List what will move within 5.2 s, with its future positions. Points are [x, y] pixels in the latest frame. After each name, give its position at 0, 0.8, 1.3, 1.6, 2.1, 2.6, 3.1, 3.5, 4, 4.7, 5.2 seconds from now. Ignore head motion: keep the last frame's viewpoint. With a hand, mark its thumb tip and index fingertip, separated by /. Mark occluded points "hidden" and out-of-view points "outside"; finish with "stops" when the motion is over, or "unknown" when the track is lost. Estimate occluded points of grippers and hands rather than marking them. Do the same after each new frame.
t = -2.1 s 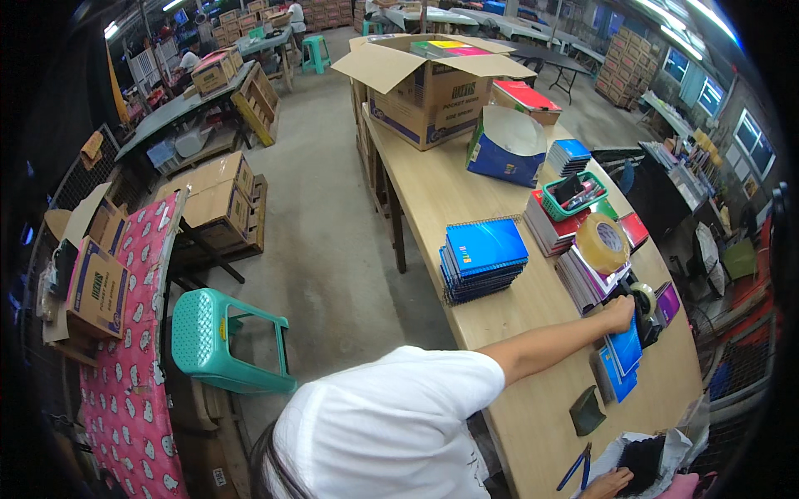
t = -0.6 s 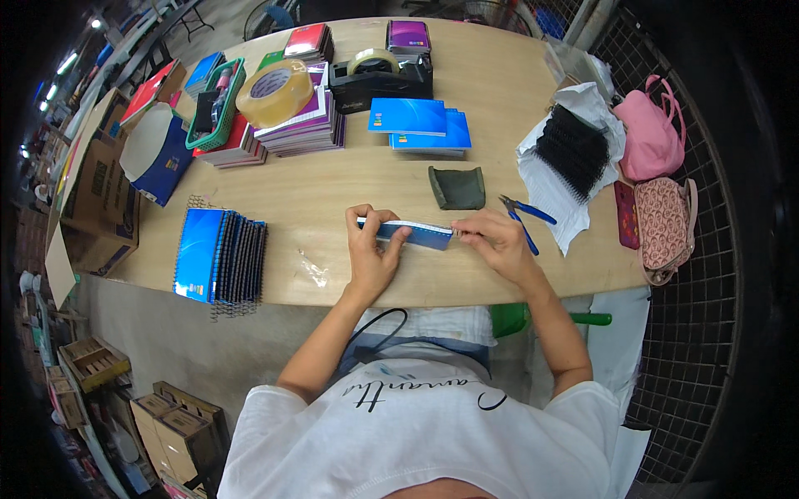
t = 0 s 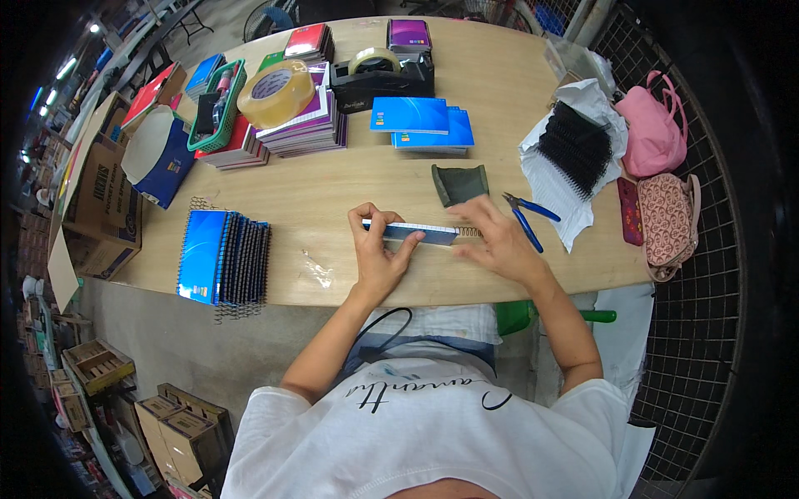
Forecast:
blue notebook: [413, 233] [414, 232] [428, 234] [430, 232] [434, 228] [434, 230] [436, 227] [438, 230] [433, 229] [431, 243] [434, 251]
dark green rubber pad: [459, 183] [471, 226] [471, 213] [461, 226] [453, 201] [468, 214] [447, 212] [448, 199] [425, 198] stops
blue-handled cutting pliers: [528, 215] [528, 215] [528, 215] [528, 215] [528, 215] [528, 215] [528, 215] [528, 215] [528, 215] [473, 202] [440, 204]
black spiral coil: [476, 232] [487, 243] [488, 262] [482, 251] [472, 237] [472, 242] [463, 236] [455, 230] [447, 221] [439, 222] [424, 218]
left hand: [420, 234]/[397, 223] [427, 239]/[397, 217] [434, 240]/[405, 215] [435, 237]/[407, 212] [433, 227]/[411, 206] [423, 224]/[411, 209] [422, 221]/[412, 203] [403, 220]/[398, 208] [400, 217]/[386, 189] [406, 222]/[378, 170] [418, 226]/[388, 174]
right hand: [457, 236]/[458, 219] [478, 218]/[457, 216] [470, 213]/[459, 217] [466, 223]/[452, 219] [458, 195]/[455, 194] [476, 199]/[449, 203] [449, 203]/[443, 205] [454, 187]/[438, 195] [452, 198]/[446, 174] [465, 221]/[473, 182] [433, 221]/[429, 192]

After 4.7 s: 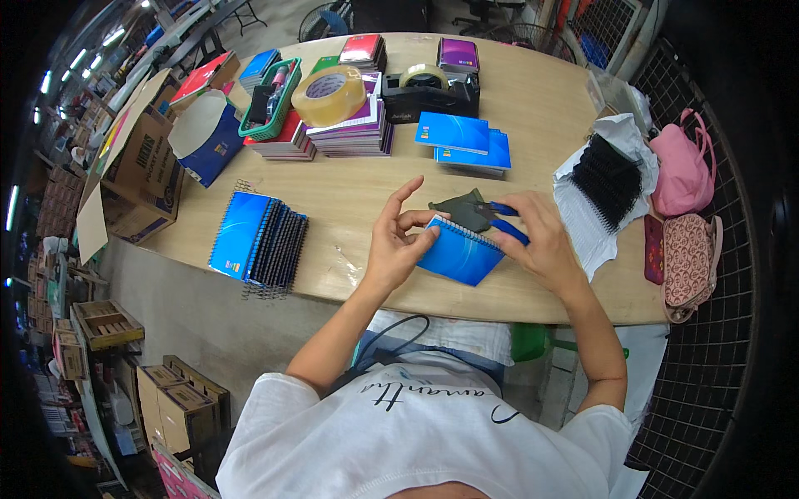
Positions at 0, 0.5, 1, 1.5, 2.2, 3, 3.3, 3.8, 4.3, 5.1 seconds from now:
blue notebook: [459, 253] [462, 261] [456, 263] [443, 260] [239, 254] [240, 234] stops
blue notebook: [452, 132] [452, 132] [452, 132] [452, 132] [452, 132] [455, 123] [424, 243] [437, 249] stops
blue-handled cutting pliers: [503, 220] [472, 220] [491, 218] [450, 242] [515, 236] [521, 213] stops
black spiral coil: [469, 235] [456, 229] [476, 250] [458, 238] [331, 230] [223, 225] stops
left hand: [439, 231]/[419, 180] [449, 236]/[428, 185] [439, 235]/[419, 183] [438, 230]/[420, 185] [275, 205]/[277, 199] [423, 117]/[413, 88] [373, 254]/[407, 217] [431, 250]/[420, 236] [439, 256]/[423, 239] [443, 252]/[419, 239]
right hand: [494, 237]/[505, 201] [464, 233]/[464, 205] [495, 222]/[483, 195] [477, 260]/[469, 219] [529, 247]/[537, 214] [587, 200]/[593, 193] [589, 198]/[595, 194] [578, 203]/[587, 194] [640, 161]/[641, 152] [491, 269]/[487, 257]

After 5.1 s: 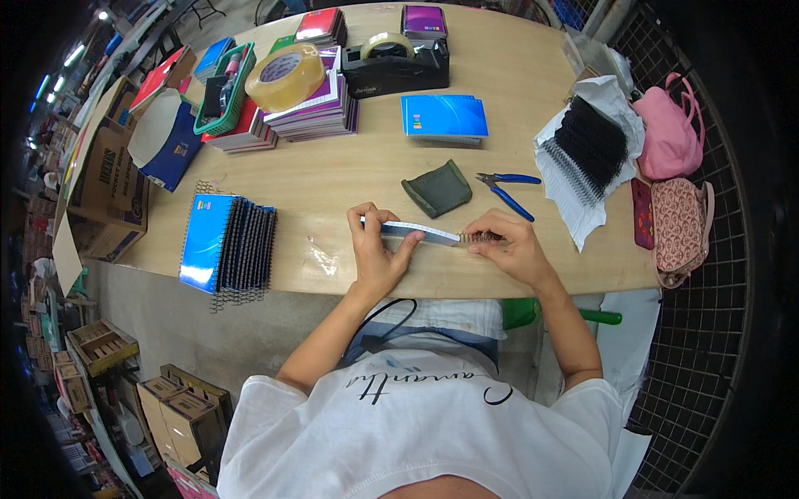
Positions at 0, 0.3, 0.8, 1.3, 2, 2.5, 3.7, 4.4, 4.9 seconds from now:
blue notebook: [415, 232] [414, 233] [416, 233] [418, 230] [420, 232] [428, 234] [426, 228] [430, 255] [196, 225]
dark green rubber pad: [437, 188] [437, 188] [437, 188] [430, 186] [464, 211] [460, 222] [433, 177] stops
blue-handled cutting pliers: [504, 190] [504, 190] [504, 190] [504, 190] [504, 190] [504, 190] [496, 187] [444, 215] [513, 197]
black spiral coil: [484, 237] [478, 236] [496, 242] [482, 238] [477, 264] [470, 258] [437, 207] [451, 238] [172, 209]
left hand: [422, 232]/[395, 221] [421, 233]/[394, 221] [422, 233]/[395, 222] [431, 236]/[393, 213] [430, 242]/[398, 208] [437, 243]/[406, 208] [391, 213]/[366, 165] [409, 221]/[385, 167] [163, 257]/[150, 237]
right hand: [474, 247]/[469, 234] [471, 243]/[470, 232] [458, 241]/[461, 229] [428, 198]/[435, 182] [470, 199]/[455, 204] [460, 207]/[446, 208] [498, 191]/[510, 164] [461, 216]/[451, 186] [521, 204]/[525, 186]

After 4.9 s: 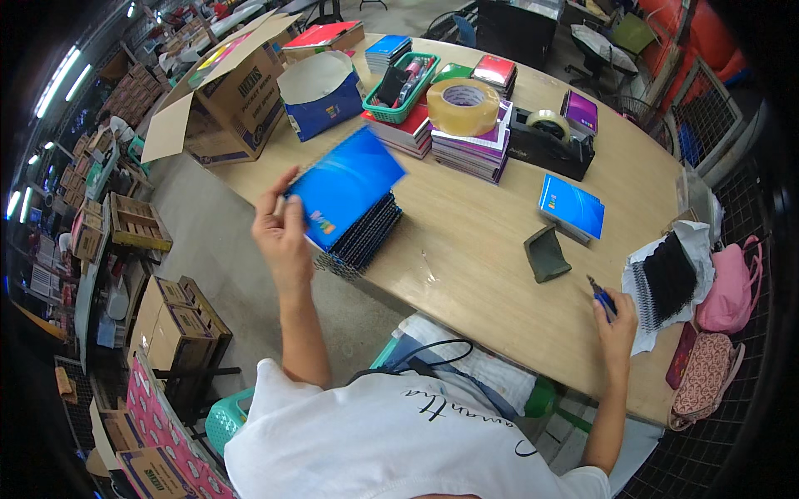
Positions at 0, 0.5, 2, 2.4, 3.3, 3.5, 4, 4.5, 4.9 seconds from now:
blue notebook: [343, 187] [338, 203] stops
blue notebook: [571, 205] [571, 205] [513, 285] [514, 286] [515, 286] [515, 289] [507, 287] [518, 294] [523, 295]
dark green rubber pad: [546, 253] [546, 253] [546, 253] [546, 253] [546, 253] [545, 252] [558, 272] [541, 305] [538, 295]
blue-handled cutting pliers: [603, 297] [584, 297] [610, 285] stops
black spiral coil: [323, 160] [321, 187] stops
black spiral coil: hidden hidden hidden [567, 304] [571, 318] [559, 320] [552, 335] [543, 331] [541, 323]
left hand: [298, 195]/[293, 170] [326, 214]/[302, 188] [508, 285]/[504, 271] [510, 285]/[505, 272] [509, 288]/[505, 274] [514, 297]/[508, 278] [511, 300]/[494, 264] [517, 302]/[505, 267] [521, 305]/[511, 269]
right hand: [598, 306]/[607, 293] [583, 307]/[599, 290] [604, 303]/[601, 291] [561, 306]/[559, 297] [539, 308]/[549, 293] [543, 259]/[562, 257] [563, 285]/[554, 266] [557, 304]/[543, 294] [553, 293]/[544, 284]

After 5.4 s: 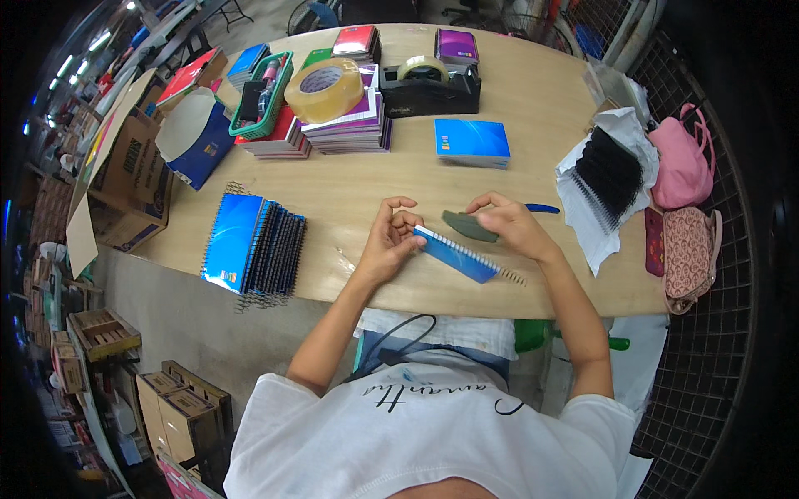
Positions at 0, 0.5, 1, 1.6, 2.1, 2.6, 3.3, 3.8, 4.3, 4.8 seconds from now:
blue notebook: [456, 254] [455, 253] [457, 261] [444, 271] [223, 256] [231, 260] [231, 260] [231, 260] [231, 260] [236, 238]
dark green rubber pad: [469, 226] [455, 226] [455, 226] [455, 226] [455, 226] [450, 226] [474, 201] stops
blue-handled cutting pliers: [538, 208] [538, 208] [508, 220] [486, 245] [525, 219] [536, 225] stops
black spiral coil: [471, 254] [466, 246] [474, 246] [470, 260] hidden hidden [209, 230] stops
black spiral coil: hidden hidden hidden hidden hidden hidden hidden hidden [589, 208] [262, 224]
left hand: [425, 239]/[412, 203] [424, 241]/[407, 202] [436, 240]/[414, 192] [424, 243]/[419, 210] [246, 188]/[248, 183] [255, 180]/[257, 164] unknown
right hand: [475, 223]/[470, 231] [479, 223]/[474, 195] [506, 231]/[511, 199] [488, 250]/[486, 233] [526, 226]/[532, 210] [470, 256]/[462, 221] [581, 193]/[588, 186] [585, 200]/[590, 197] [577, 234]/[579, 226] [256, 246]/[272, 232]

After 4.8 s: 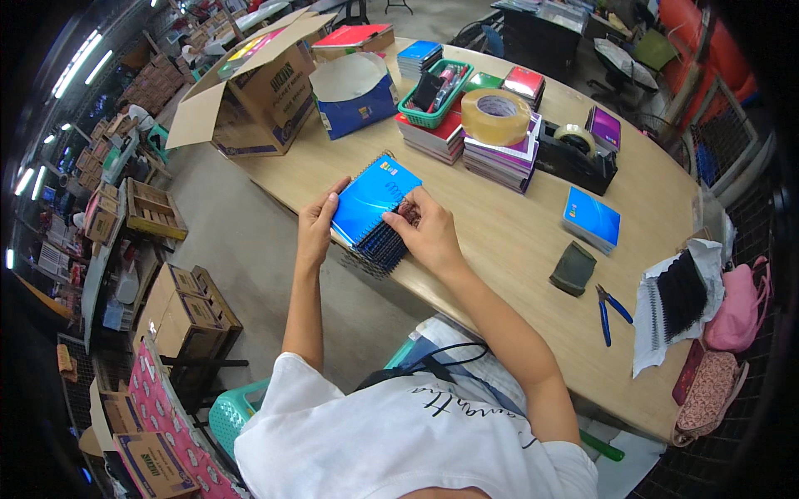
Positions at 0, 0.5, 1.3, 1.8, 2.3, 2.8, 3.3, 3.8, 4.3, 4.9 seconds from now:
blue notebook: [592, 216] [592, 216] [570, 266] [548, 293] [548, 294] [549, 295] [549, 296] [547, 294] [543, 293] [548, 298]
dark green rubber pad: [573, 268] [573, 268] [573, 268] [573, 268] [573, 268] [573, 268] [573, 268] [608, 272] [605, 293] [589, 311]
black spiral coil: [402, 201] [479, 232] [615, 303] [592, 319] [590, 325] [589, 325] [597, 336] [591, 330] [585, 331] [581, 338]
left hand: [335, 192]/[347, 181] [354, 230]/[337, 192] [534, 243]/[554, 226] [540, 289]/[538, 278] [540, 288]/[538, 278] [555, 304]/[540, 278] [553, 303]/[539, 280] [554, 311]/[540, 277] stops
right hand: [387, 216]/[406, 212] [466, 240]/[474, 230] [617, 309]/[622, 296] [586, 321]/[586, 309] [581, 323]/[582, 316] [576, 323]/[581, 316] [575, 322]/[581, 311] [604, 287]/[612, 267] [600, 310]/[594, 285] [580, 314]/[571, 300]

